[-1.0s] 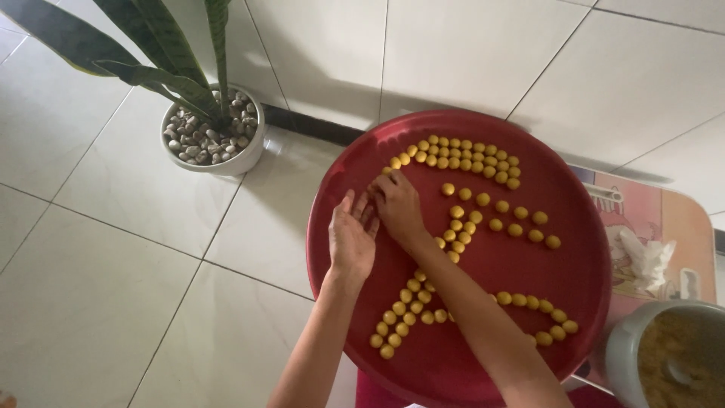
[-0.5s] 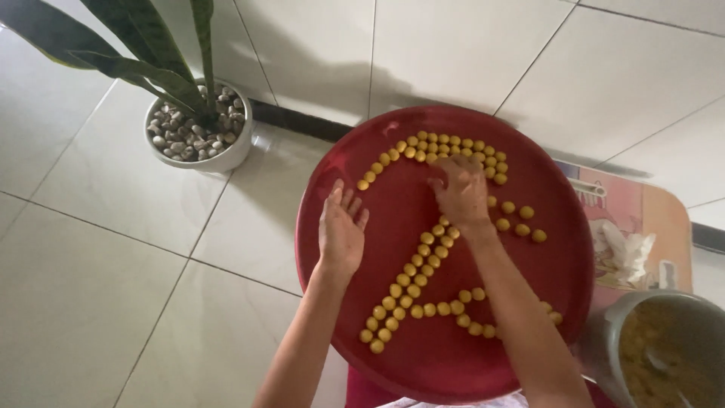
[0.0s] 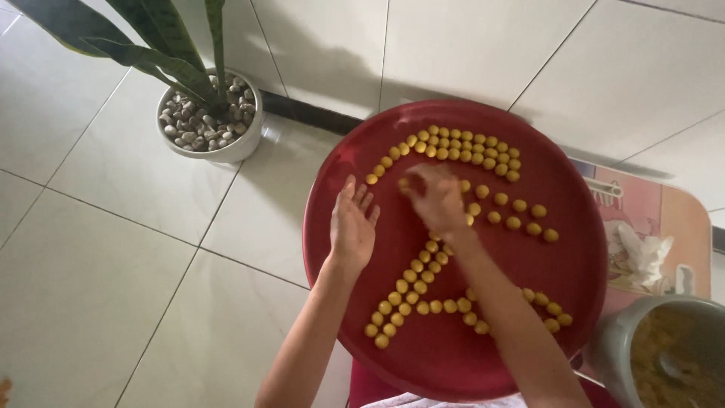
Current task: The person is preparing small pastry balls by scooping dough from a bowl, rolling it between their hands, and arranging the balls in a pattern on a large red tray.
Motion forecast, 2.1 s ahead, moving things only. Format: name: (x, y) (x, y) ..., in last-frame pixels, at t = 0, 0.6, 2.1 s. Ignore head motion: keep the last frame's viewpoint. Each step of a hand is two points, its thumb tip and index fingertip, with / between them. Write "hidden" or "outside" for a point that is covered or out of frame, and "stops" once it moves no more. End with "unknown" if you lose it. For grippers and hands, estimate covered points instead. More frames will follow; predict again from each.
small yellow dough ball: (404, 184) (377, 189) (365, 189)
right hand: (403, 189)/(405, 178) (377, 195)/(378, 185) (440, 178)/(441, 178)

